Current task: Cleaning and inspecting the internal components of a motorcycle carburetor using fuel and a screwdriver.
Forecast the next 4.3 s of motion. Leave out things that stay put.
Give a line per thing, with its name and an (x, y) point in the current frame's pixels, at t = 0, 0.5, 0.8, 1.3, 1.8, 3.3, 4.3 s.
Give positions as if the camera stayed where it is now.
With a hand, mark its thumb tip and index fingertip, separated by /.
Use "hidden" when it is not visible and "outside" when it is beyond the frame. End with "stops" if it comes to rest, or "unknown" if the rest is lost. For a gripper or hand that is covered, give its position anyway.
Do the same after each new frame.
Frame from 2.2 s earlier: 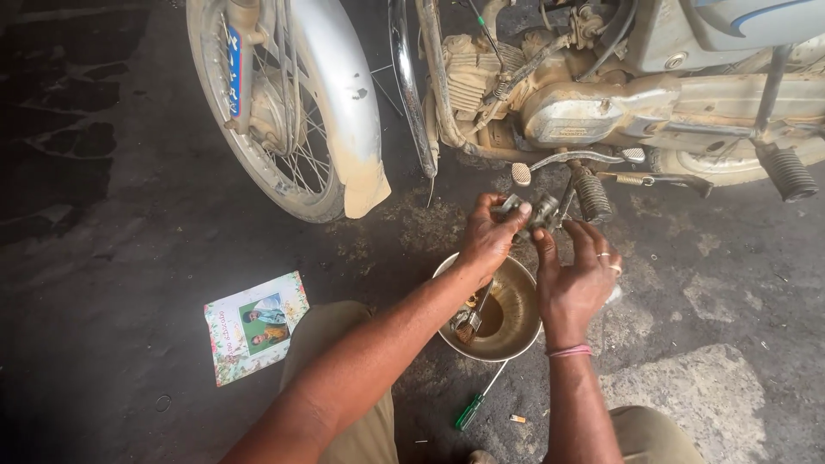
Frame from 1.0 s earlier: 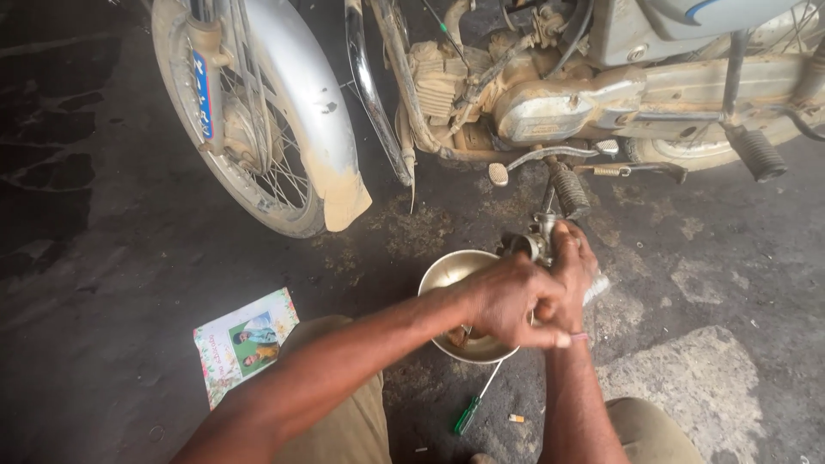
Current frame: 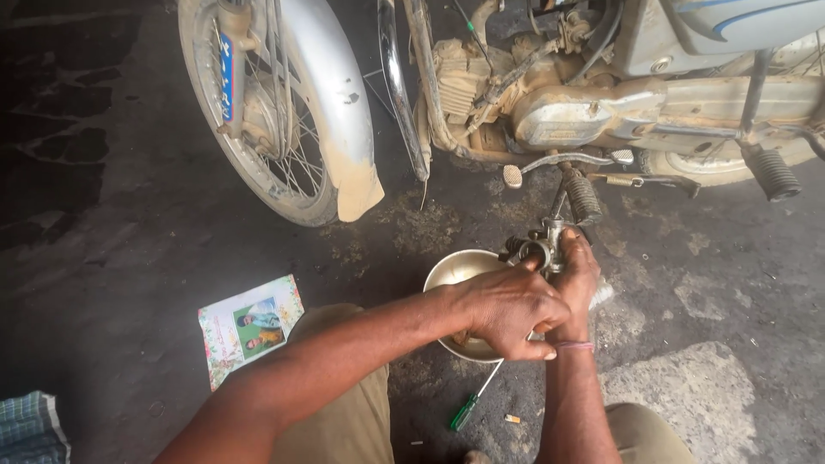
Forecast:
metal carburetor body: (539, 249) (546, 255) (531, 248) (486, 238) (482, 243) (466, 237) (475, 236)
left hand: (543, 354)/(534, 332) (536, 348)/(520, 330) (503, 214)/(517, 242) (477, 213)/(487, 218) (476, 223)/(487, 230) (461, 222)/(476, 226) (464, 214)/(477, 227)
right hand: (567, 242)/(555, 237) (573, 240)/(559, 241) (562, 228)/(536, 231) (501, 250)/(521, 216) (477, 257)/(503, 219) (482, 260)/(500, 227) (473, 251)/(490, 217)

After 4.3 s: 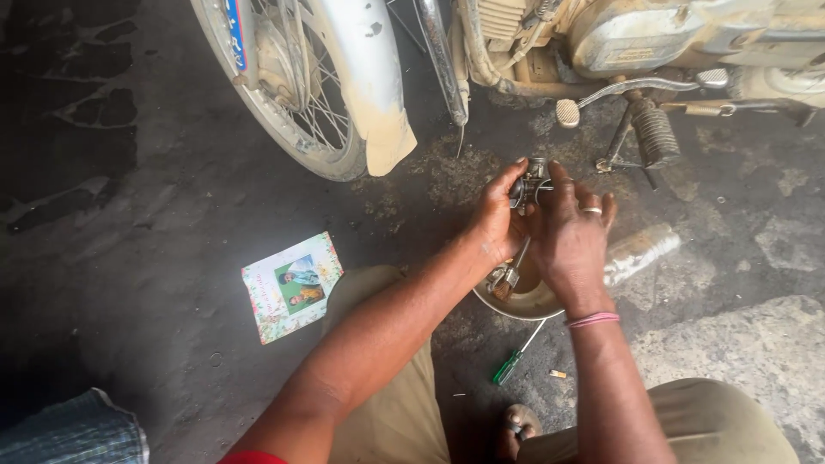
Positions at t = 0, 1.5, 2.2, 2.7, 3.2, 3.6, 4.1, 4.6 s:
metal carburetor body: (531, 188) (532, 206) (539, 204) (533, 196) (548, 199) (582, 220) (600, 226) (604, 223)
left hand: (518, 162)/(533, 177) (528, 158)/(541, 171) (542, 152)/(554, 165) (524, 147)/(540, 166) (531, 161)/(549, 176) (567, 204)/(561, 191) (572, 220)/(583, 234) (563, 200)/(580, 229)
right hand: (529, 206)/(551, 165) (492, 280)/(494, 288) (497, 281)/(496, 272) (492, 281)/(487, 273) (554, 216)/(565, 196) (603, 207)/(591, 197) (597, 230)/(613, 185) (610, 235)/(622, 195)

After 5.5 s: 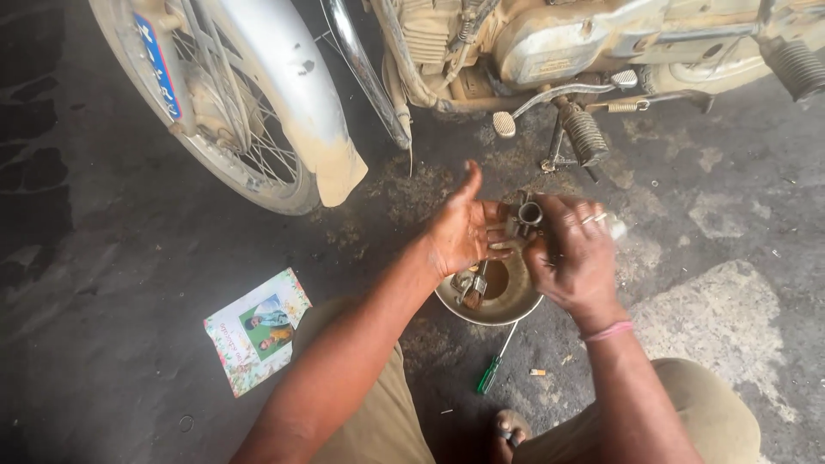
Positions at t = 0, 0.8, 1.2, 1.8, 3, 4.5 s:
metal carburetor body: (528, 222) (508, 207) (490, 195) (488, 186) (479, 218) (472, 202)
left hand: (473, 165)/(521, 208) (496, 168)/(531, 195) (474, 151)/(491, 169) (491, 156)/(491, 158) (468, 185)/(477, 192) (470, 180)/(482, 192)
right hand: (552, 223)/(553, 191) (537, 195)/(526, 171) (497, 257)/(498, 247) (504, 258)/(499, 240) (505, 266)/(517, 270) (493, 255)/(479, 243)

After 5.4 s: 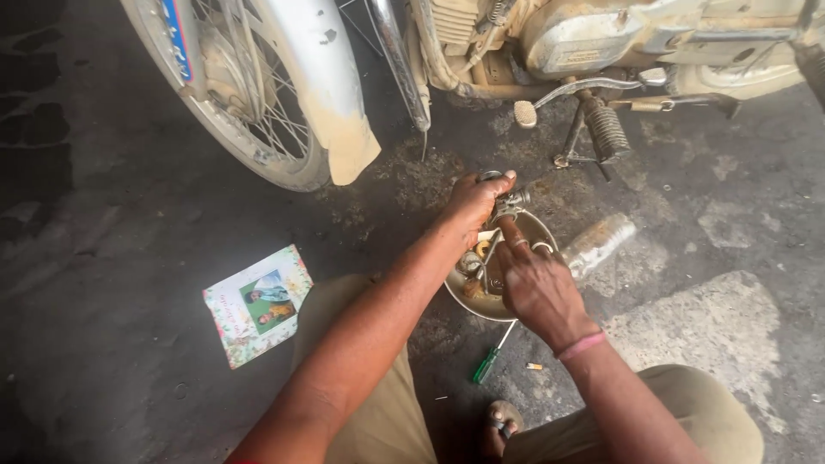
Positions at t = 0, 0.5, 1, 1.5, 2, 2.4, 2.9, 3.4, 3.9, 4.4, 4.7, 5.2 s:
metal carburetor body: (507, 198) (508, 205) (507, 200) (501, 185) (518, 197) (479, 175) (496, 187) (511, 193) (513, 198) (510, 192) (509, 189) (501, 192)
flat metal scraper blade: (576, 306) (576, 306) (576, 306) (576, 306) (576, 306) (576, 306) (573, 305) (628, 178) (560, 190) (557, 175) (555, 171) (547, 189)
left hand: (513, 177)/(510, 183) (513, 180)/(513, 186) (512, 173)/(512, 184) (491, 155)/(502, 170) (516, 180)/(491, 163) (489, 154)/(494, 158) (487, 152)/(496, 162) (513, 158)/(520, 168) (515, 160)/(527, 176) (503, 155)/(520, 171) (509, 157)/(524, 172) (492, 159)/(507, 174)
right hand: (516, 269)/(508, 247) (518, 265)/(505, 242) (510, 269)/(505, 248) (522, 250)/(517, 228) (532, 213)/(543, 194) (568, 255)/(567, 256) (567, 317)/(586, 332) (602, 196)/(613, 193) (536, 189)/(534, 177) (525, 184)/(523, 176) (527, 183)/(525, 176) (516, 200)/(518, 189)

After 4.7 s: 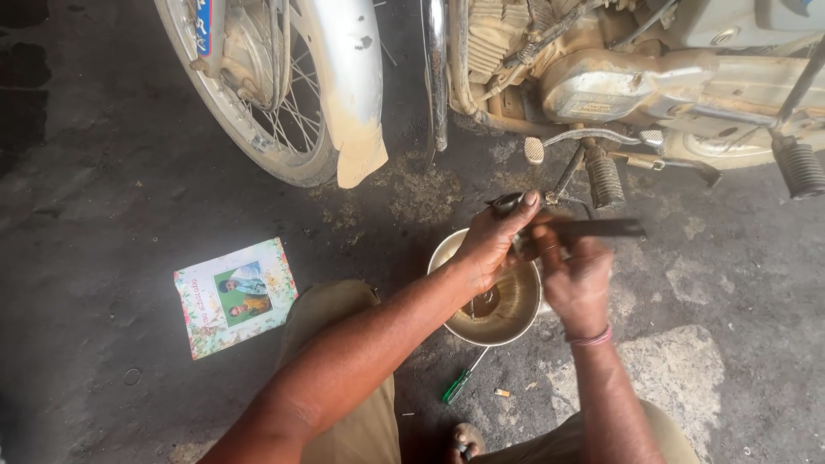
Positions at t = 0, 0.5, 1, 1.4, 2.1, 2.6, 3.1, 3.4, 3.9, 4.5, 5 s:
metal carburetor body: (522, 229) (511, 229) (508, 222) (537, 173) (560, 186) (550, 194) (557, 185) (528, 188) (510, 200) (531, 195) (531, 204)
flat metal scraper blade: (588, 228) (574, 243) (568, 242) (659, 188) (667, 221) (653, 220) (640, 253) (627, 246) (607, 237) (640, 250) (621, 253)
left hand: (530, 200)/(536, 214) (509, 197)/(517, 212) (496, 186)/(511, 201) (525, 146)/(536, 158) (559, 146)/(559, 153) (555, 154)/(554, 157) (558, 174)/(561, 174) (539, 181)/(545, 184) (517, 189)/(526, 191) (518, 197)/(531, 200) (521, 201)/(544, 195)
right hand: (542, 227)/(541, 220) (528, 241)/(531, 231) (526, 228)/(529, 218) (594, 175)/(596, 168) (592, 188)/(595, 181) (587, 193)/(589, 187) (585, 204)/(589, 193) (572, 203)/(580, 194) (546, 211)/(548, 206) (567, 209)/(568, 204) (557, 212)/(563, 203)

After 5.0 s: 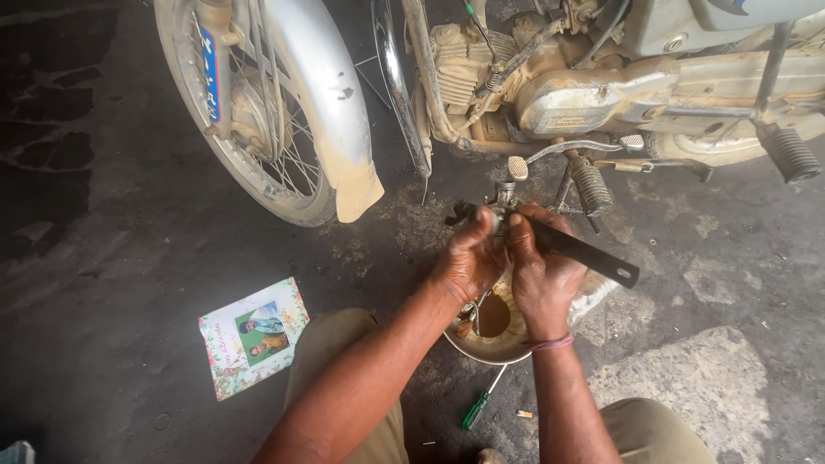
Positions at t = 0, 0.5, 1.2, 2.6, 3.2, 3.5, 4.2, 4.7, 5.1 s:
metal carburetor body: (495, 217) (503, 231) (502, 236) (512, 235) (515, 233) (521, 237) (522, 236) (531, 251) (518, 244)
flat metal scraper blade: (579, 251) (584, 246) (597, 244) (598, 252) (612, 249) (605, 244) (646, 248) (611, 245) (621, 227)
left hand: (483, 214)/(509, 208) (498, 219)/(509, 204) (527, 246)/(514, 205) (543, 264)/(526, 205) (545, 265)/(527, 203) (551, 270)/(532, 207) (545, 271)/(522, 196) (511, 235)/(541, 225) (530, 251)/(529, 219)
right hand: (518, 221)/(524, 212) (533, 220)/(535, 211) (538, 223)/(537, 218) (540, 229)/(542, 219) (550, 225)/(553, 215) (553, 223)/(556, 212) (579, 231)/(577, 226) (562, 220)/(557, 211) (573, 216)/(566, 214)

